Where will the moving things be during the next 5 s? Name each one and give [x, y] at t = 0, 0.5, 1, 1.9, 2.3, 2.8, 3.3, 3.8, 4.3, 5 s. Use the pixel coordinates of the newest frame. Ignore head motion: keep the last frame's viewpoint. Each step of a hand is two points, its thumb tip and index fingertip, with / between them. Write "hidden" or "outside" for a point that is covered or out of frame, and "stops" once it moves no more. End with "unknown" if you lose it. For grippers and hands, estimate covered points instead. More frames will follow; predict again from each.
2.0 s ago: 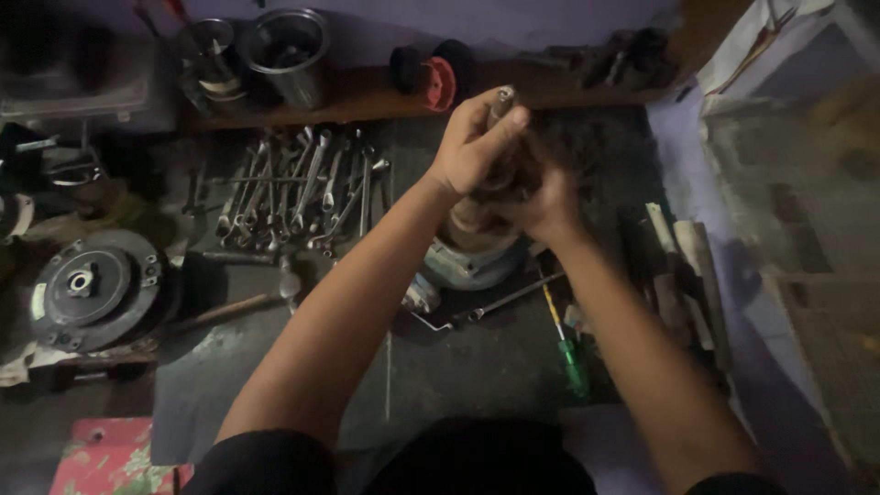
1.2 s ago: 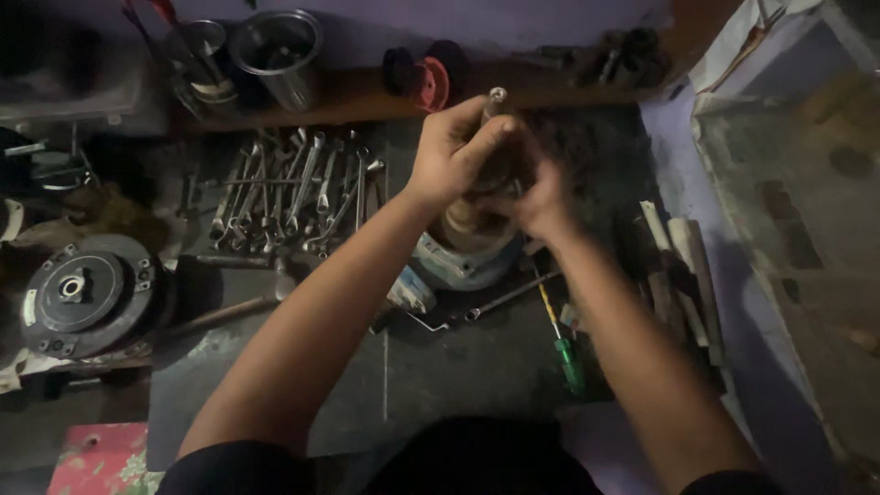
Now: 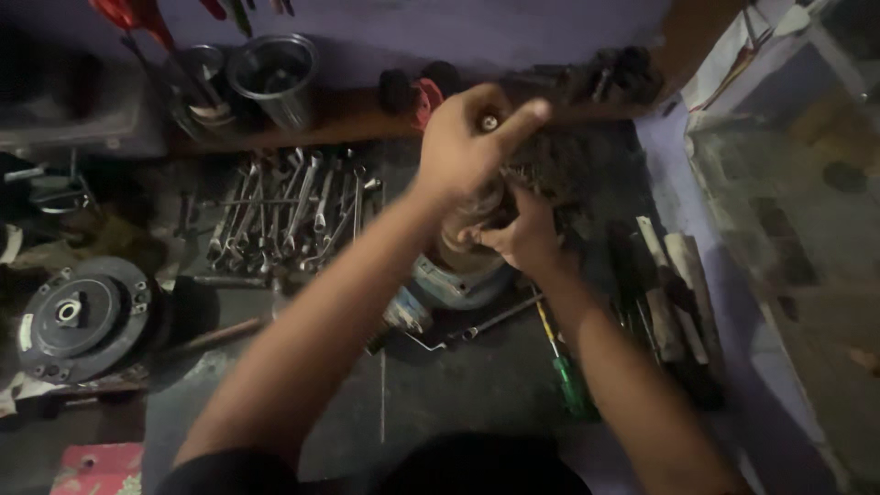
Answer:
left hand: [532, 121]/[498, 139] [529, 102]/[503, 133] [507, 84]/[498, 98] [496, 78]/[493, 123] [528, 118]/[499, 148] [546, 112]/[510, 141] [532, 120]/[491, 134] [508, 116]/[482, 138] [521, 131]/[489, 135] [530, 164]/[491, 167]
right hand: [462, 230]/[481, 175] [462, 220]/[473, 174] [458, 215]/[471, 172] [456, 217]/[473, 165] [452, 230]/[475, 179] [450, 231]/[477, 178] [447, 227]/[476, 183] [450, 216]/[471, 182] [454, 223]/[462, 191] [452, 253]/[477, 199]

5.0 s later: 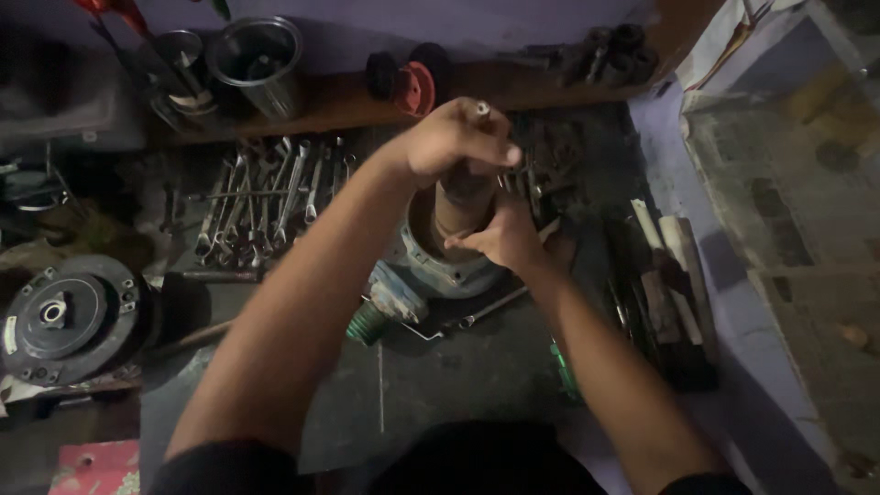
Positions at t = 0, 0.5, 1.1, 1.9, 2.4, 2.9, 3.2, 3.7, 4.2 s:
small piece of brown sandpaper: hidden hidden hidden [503, 191] [509, 178] [512, 168] [509, 171] [503, 193] [540, 173]
left hand: [525, 155]/[486, 159] [537, 131]/[487, 140] [517, 105]/[492, 134] [518, 127]/[484, 144] [514, 134]/[483, 147] [511, 136]/[482, 147] stops
right hand: [448, 247]/[472, 192] [449, 248]/[469, 200] [454, 237]/[466, 195] [501, 213]/[491, 150] [557, 160]/[497, 136] [558, 146]/[527, 93] [500, 186]/[508, 132] [476, 215]/[497, 168] [566, 186]/[565, 166]

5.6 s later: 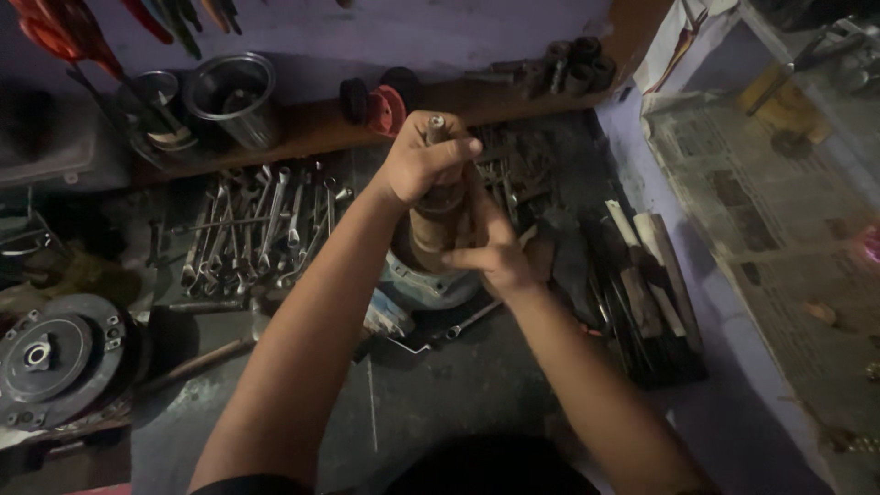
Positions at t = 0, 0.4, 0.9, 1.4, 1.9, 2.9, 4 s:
small piece of brown sandpaper: [467, 214] [467, 223] [468, 219] hidden hidden hidden [408, 118]
left hand: [475, 144]/[451, 159] [476, 146]/[446, 159] [476, 146]/[447, 160] [478, 144]/[451, 160] [476, 146]/[449, 161] [463, 135]/[462, 146] [418, 139]/[432, 122]
right hand: [448, 261]/[459, 174] [443, 259]/[457, 184] [454, 252]/[469, 179] [438, 268]/[462, 188] [450, 262]/[460, 192] [470, 235]/[448, 177] [430, 142]/[435, 110]

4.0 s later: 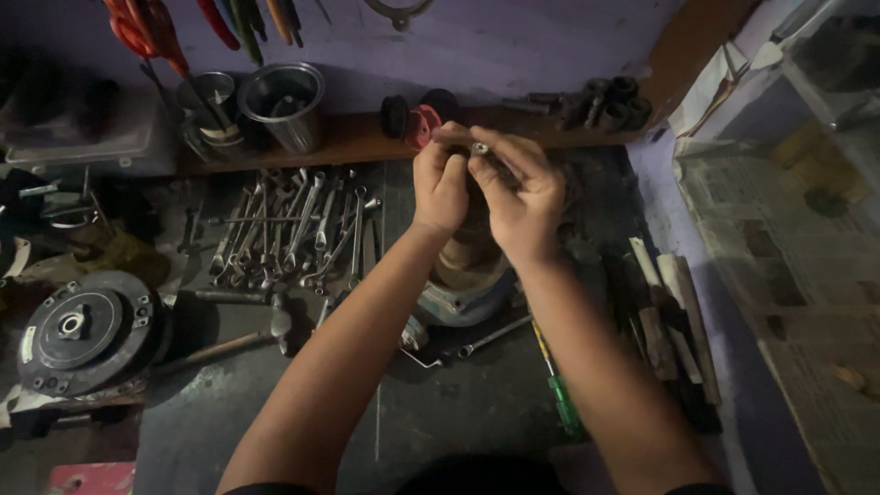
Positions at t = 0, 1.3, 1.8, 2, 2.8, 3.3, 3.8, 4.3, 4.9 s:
small piece of brown sandpaper: [455, 138] [472, 142] [498, 152] [497, 152] [494, 149] [492, 147] [491, 145] hidden hidden
left hand: [460, 158]/[475, 143] [441, 131]/[457, 105] [486, 148]/[511, 129] [493, 150]/[497, 139] [498, 113]/[503, 156] [481, 100]/[486, 170] [486, 94]/[489, 161] [484, 107]/[482, 170] [489, 110]/[484, 165]
right hand: [475, 163]/[484, 133] [469, 159]/[476, 139] [469, 160]/[501, 126] [462, 169]/[481, 139] [457, 189]/[475, 173] [451, 194]/[487, 167] [441, 221]/[471, 162] [463, 243]/[467, 144] [451, 241]/[467, 164]

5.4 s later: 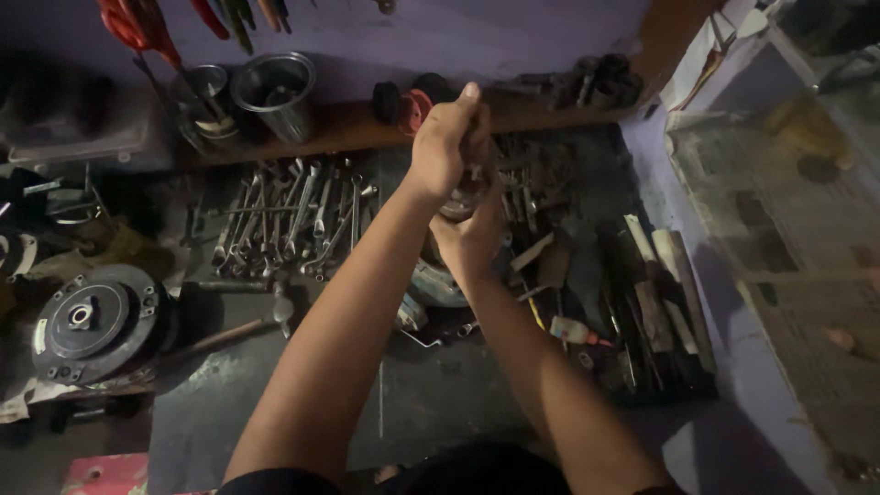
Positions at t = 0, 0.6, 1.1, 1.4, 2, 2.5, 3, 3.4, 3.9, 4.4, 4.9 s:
left hand: [467, 84]/[465, 145] [459, 91]/[461, 144] [453, 84]/[452, 142] [453, 87]/[463, 139] [471, 96]/[471, 143] [478, 159]/[458, 151] [483, 119]/[474, 141] [490, 146]/[468, 145] [491, 137]/[469, 143] [483, 136]/[463, 142] [490, 137]/[470, 144]
right hand: [420, 206]/[487, 161] [427, 216]/[463, 147] [439, 212]/[432, 159] [427, 173]/[444, 150] [437, 191]/[449, 145] [446, 212]/[448, 172] [409, 218]/[428, 175] [451, 198]/[454, 149] [427, 277]/[476, 212] [471, 172]/[485, 152] [488, 154]/[477, 156]

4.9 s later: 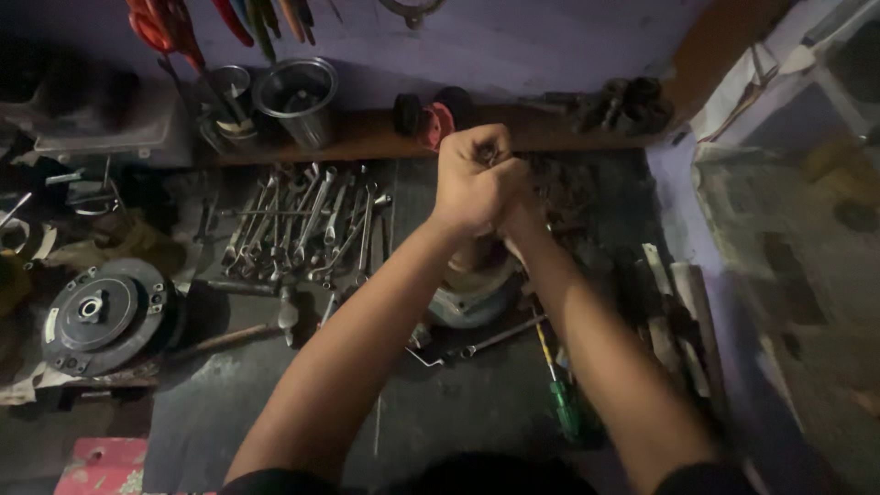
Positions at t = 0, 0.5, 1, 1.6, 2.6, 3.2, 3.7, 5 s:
rusty motor rotor with shaft: [477, 239] [477, 239] [478, 241] [479, 248] hidden hidden [474, 213] [477, 224]
small piece of brown sandpaper: [487, 153] [489, 153] [491, 154] [496, 162] [491, 156] [498, 144] [427, 124] [560, 116]
left hand: [516, 165]/[494, 172] [511, 161]/[492, 170] [514, 166]/[496, 171] [522, 171]/[497, 175] [512, 161]/[494, 169] [532, 151]/[514, 136] [394, 134]/[404, 107] [501, 214]/[464, 148]
right hand: [510, 173]/[499, 174] [463, 255]/[497, 217] [449, 216]/[484, 177] [457, 221]/[480, 171] [440, 229]/[473, 176] [453, 205]/[485, 176] [481, 209]/[503, 159] [566, 112]/[556, 98]

